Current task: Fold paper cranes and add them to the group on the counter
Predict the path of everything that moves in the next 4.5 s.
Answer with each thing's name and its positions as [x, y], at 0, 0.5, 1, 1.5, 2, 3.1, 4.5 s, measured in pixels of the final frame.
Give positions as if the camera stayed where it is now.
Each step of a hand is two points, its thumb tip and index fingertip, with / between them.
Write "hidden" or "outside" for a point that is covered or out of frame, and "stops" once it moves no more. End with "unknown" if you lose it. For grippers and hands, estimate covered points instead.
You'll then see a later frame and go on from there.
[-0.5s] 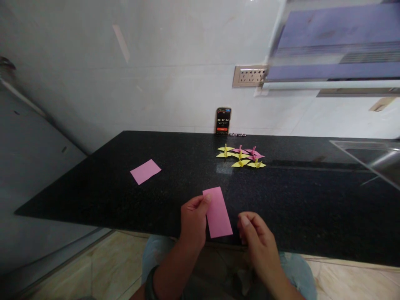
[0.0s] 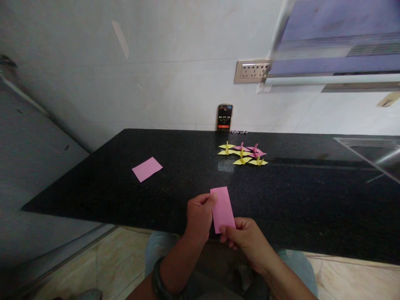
pink origami paper: [223, 210] [222, 214] [228, 227] [225, 223] [227, 220] [229, 224] [234, 238]
left hand: [218, 196]/[220, 205] [216, 197]/[217, 206] [223, 208]/[225, 219] [226, 210]/[230, 211] [225, 210]/[230, 210] [231, 217]/[235, 216] [231, 227]/[233, 235]
right hand: [222, 225]/[223, 235] [238, 237]/[235, 221] [239, 235]/[226, 235] [234, 236]/[230, 244] [234, 218]/[237, 233] [236, 216]/[237, 222] [233, 223]/[234, 229]

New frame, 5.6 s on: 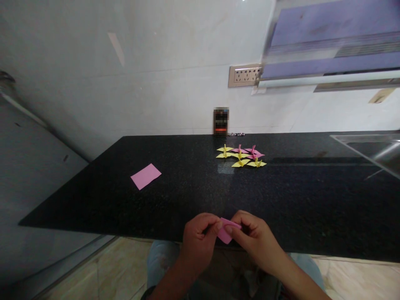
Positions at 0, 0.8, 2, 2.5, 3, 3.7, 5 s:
pink origami paper: [227, 231] [230, 239] [228, 240] [225, 226] [218, 216] [221, 217] [234, 233]
left hand: [221, 223]/[227, 229] [220, 241]/[226, 239] [224, 230]/[226, 239] [218, 220]/[221, 225] [214, 209]/[215, 214] [215, 209]/[217, 213] [226, 222]/[231, 217]
right hand: [227, 226]/[230, 236] [232, 240]/[231, 240] [231, 227]/[231, 236] [229, 216]/[230, 231] [227, 213]/[225, 223] [222, 214]/[223, 227] [235, 219]/[238, 233]

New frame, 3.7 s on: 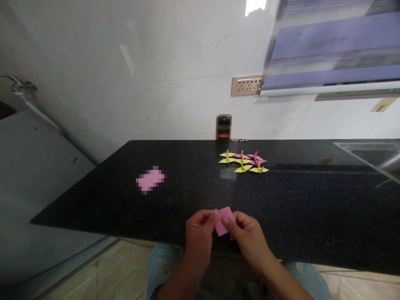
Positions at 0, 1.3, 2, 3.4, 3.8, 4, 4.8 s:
pink origami paper: [224, 221] [236, 237] [230, 239] [232, 230] stops
left hand: [218, 212]/[220, 217] [228, 226]/[233, 221] [228, 226]/[231, 230] [227, 238]/[229, 222] stops
right hand: [225, 218]/[226, 231] [237, 223]/[240, 237] [247, 218]/[235, 227] [245, 225]/[240, 222] [244, 240]/[235, 232] [244, 240]/[234, 233] [244, 248]/[236, 239]

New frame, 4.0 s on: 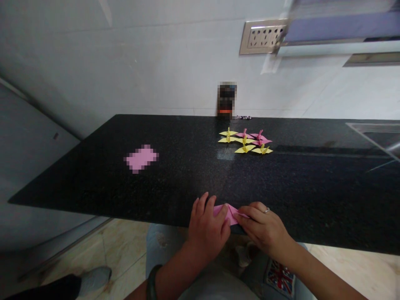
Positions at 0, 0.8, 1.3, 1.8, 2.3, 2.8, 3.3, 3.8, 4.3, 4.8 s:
pink origami paper: [228, 214] [229, 214] [229, 215] [228, 214] [228, 214] [226, 214] [228, 214] [230, 215] [231, 216] [269, 191]
right hand: [244, 224]/[233, 216] [243, 232]/[234, 223] [244, 235]/[235, 222] [244, 234]/[235, 223] [247, 233]/[238, 225] [233, 234]/[230, 207] [236, 246]/[231, 208] [253, 248]/[249, 213] [251, 218]/[252, 215] [271, 209]/[266, 204]

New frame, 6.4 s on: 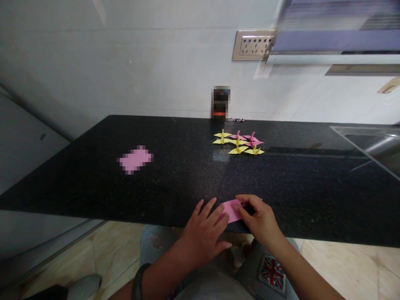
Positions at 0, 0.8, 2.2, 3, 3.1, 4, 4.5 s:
left hand: [232, 246]/[230, 217] [225, 243]/[227, 215] [223, 242]/[226, 214] [224, 241]/[225, 215] [224, 241]/[226, 215] [229, 240]/[232, 221] [230, 236]/[233, 221]
right hand: [238, 206]/[237, 198] [239, 223]/[230, 215] [238, 235]/[229, 221] [239, 234]/[229, 222] [238, 233]/[229, 222] [239, 231]/[228, 222] [229, 231]/[225, 208]

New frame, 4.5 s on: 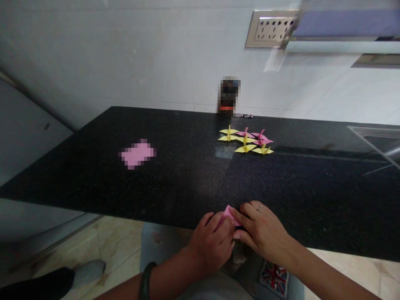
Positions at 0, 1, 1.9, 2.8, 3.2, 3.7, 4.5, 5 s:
pink origami paper: [229, 216] [236, 219] [235, 225] [241, 237] [242, 239] [230, 226] [235, 225] [235, 234]
left hand: [236, 243]/[239, 226] [238, 248]/[240, 225] [229, 229]/[231, 232] [239, 235]/[233, 247] [241, 235]/[233, 247] [232, 223]/[225, 233] [234, 226]/[235, 234] [227, 216]/[234, 232]
right hand: [234, 237]/[230, 211] [261, 274]/[256, 236] [273, 234]/[264, 227] [239, 218]/[246, 233] [248, 209]/[249, 229] [234, 232]/[236, 244] [249, 224]/[244, 234] [241, 227]/[237, 231]

